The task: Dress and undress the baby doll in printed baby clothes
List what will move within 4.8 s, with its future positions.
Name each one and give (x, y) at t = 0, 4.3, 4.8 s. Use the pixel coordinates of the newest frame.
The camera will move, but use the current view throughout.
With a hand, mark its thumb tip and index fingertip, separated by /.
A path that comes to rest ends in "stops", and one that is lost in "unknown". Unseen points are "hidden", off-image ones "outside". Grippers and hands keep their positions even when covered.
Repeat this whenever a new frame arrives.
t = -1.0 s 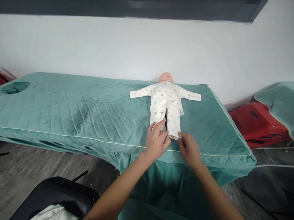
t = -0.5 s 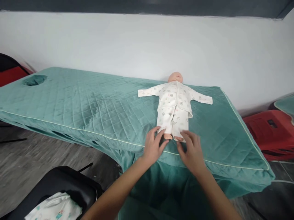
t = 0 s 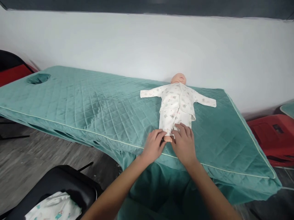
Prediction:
printed baby pants: (175, 121) (174, 127) (174, 127)
right hand: (172, 135)/(173, 134) (287, 132)/outside unknown

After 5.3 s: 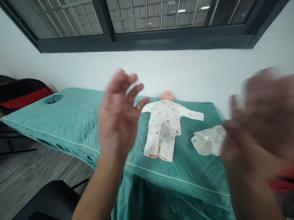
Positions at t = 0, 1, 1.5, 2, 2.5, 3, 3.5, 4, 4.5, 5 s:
printed long-sleeved baby shirt: (165, 117) (165, 115) (166, 114) (165, 113) (165, 115) (164, 116) (164, 116) (164, 117) (174, 115) (182, 115)
left hand: (118, 92)/(123, 75) (164, 102)/(168, 101) (165, 103)/(167, 104) (165, 103)/(167, 105) (166, 105)/(167, 106) (167, 105)/(166, 108) (164, 113)/(166, 112) (164, 112)/(164, 113) (157, 98)/(155, 102) (147, 102)/(148, 102)
right hand: (212, 122)/(232, 90) (167, 103)/(165, 103) (162, 109)/(156, 108) unknown

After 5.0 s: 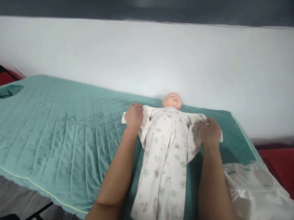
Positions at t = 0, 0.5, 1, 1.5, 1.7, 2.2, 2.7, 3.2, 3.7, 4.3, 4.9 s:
baby doll: (168, 136) (168, 136) (164, 144) (170, 140) (171, 140) (175, 142) (171, 139) (170, 135) (166, 126) (157, 121) (156, 118)
printed long-sleeved baby shirt: (194, 133) (192, 135) (143, 132) (141, 134) (142, 134) (146, 133) (143, 133) (192, 135) (193, 145) (191, 142) (190, 141)
left hand: (144, 110)/(145, 109) (143, 114)/(147, 111) (140, 115)/(140, 112) (140, 115)/(143, 112) (139, 115)/(142, 111) (134, 119)/(137, 115) (135, 118)/(136, 113) (141, 118)/(143, 112) (196, 125)/(194, 122) (185, 123)/(188, 119) (188, 125)/(191, 121)
right hand: (199, 122)/(198, 119) (198, 124)/(194, 118) (159, 119)/(156, 116) (145, 119)/(146, 115) (146, 118)/(146, 114) (153, 113)/(153, 111) (148, 115)/(146, 110) (192, 130)/(192, 120) (198, 125)/(197, 120) (206, 131)/(205, 121) (205, 131)/(205, 122)

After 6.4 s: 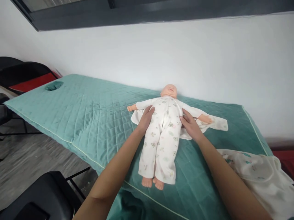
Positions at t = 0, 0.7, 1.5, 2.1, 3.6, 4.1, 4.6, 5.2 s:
baby doll: (166, 119) (173, 118) (175, 115) stops
printed baby pants: (162, 139) (168, 137) (167, 144) (167, 146) (169, 149) (169, 157) (169, 163) (168, 170)
left hand: (154, 107)/(156, 106) (169, 100)/(170, 98) (174, 114)/(174, 114) (160, 122)/(158, 120) (160, 124)/(161, 122) (163, 146)/(158, 138) (160, 147)/(158, 145) (167, 189)/(162, 164)
right hand: (180, 116)/(181, 109) (189, 114)/(189, 107) (175, 121)/(179, 110) (180, 121)/(182, 121) (182, 142)/(182, 131) (185, 149)/(187, 151) (180, 155)/(185, 161) (180, 176)/(179, 174)

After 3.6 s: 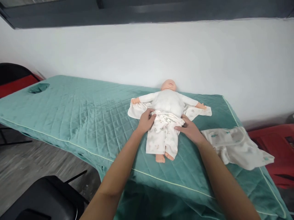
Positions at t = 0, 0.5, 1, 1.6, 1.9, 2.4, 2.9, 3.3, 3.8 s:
printed baby pants: (164, 133) (166, 136) (166, 137) (168, 139) (167, 138) (166, 151) (166, 143) (169, 125) (173, 130)
left hand: (155, 114)/(155, 113) (159, 132)/(154, 126) (156, 133)/(154, 132) (165, 166)/(159, 146) (162, 166)/(160, 148) (160, 185)/(158, 164) (145, 186)/(145, 158) unknown
right hand: (175, 127)/(174, 119) (177, 131)/(179, 133) (174, 137)/(178, 142) (175, 153)/(174, 152) (167, 168)/(171, 155) (175, 181)/(172, 172) (205, 167)/(207, 167) unknown

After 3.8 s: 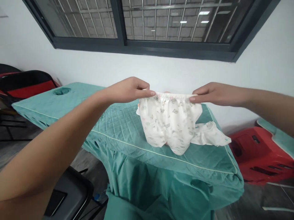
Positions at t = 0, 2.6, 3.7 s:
baby doll: hidden (121, 98) (131, 97)
printed long-sleeved baby shirt: (182, 115) (182, 115) (186, 121)
printed baby pants: (169, 120) (138, 129) (167, 125)

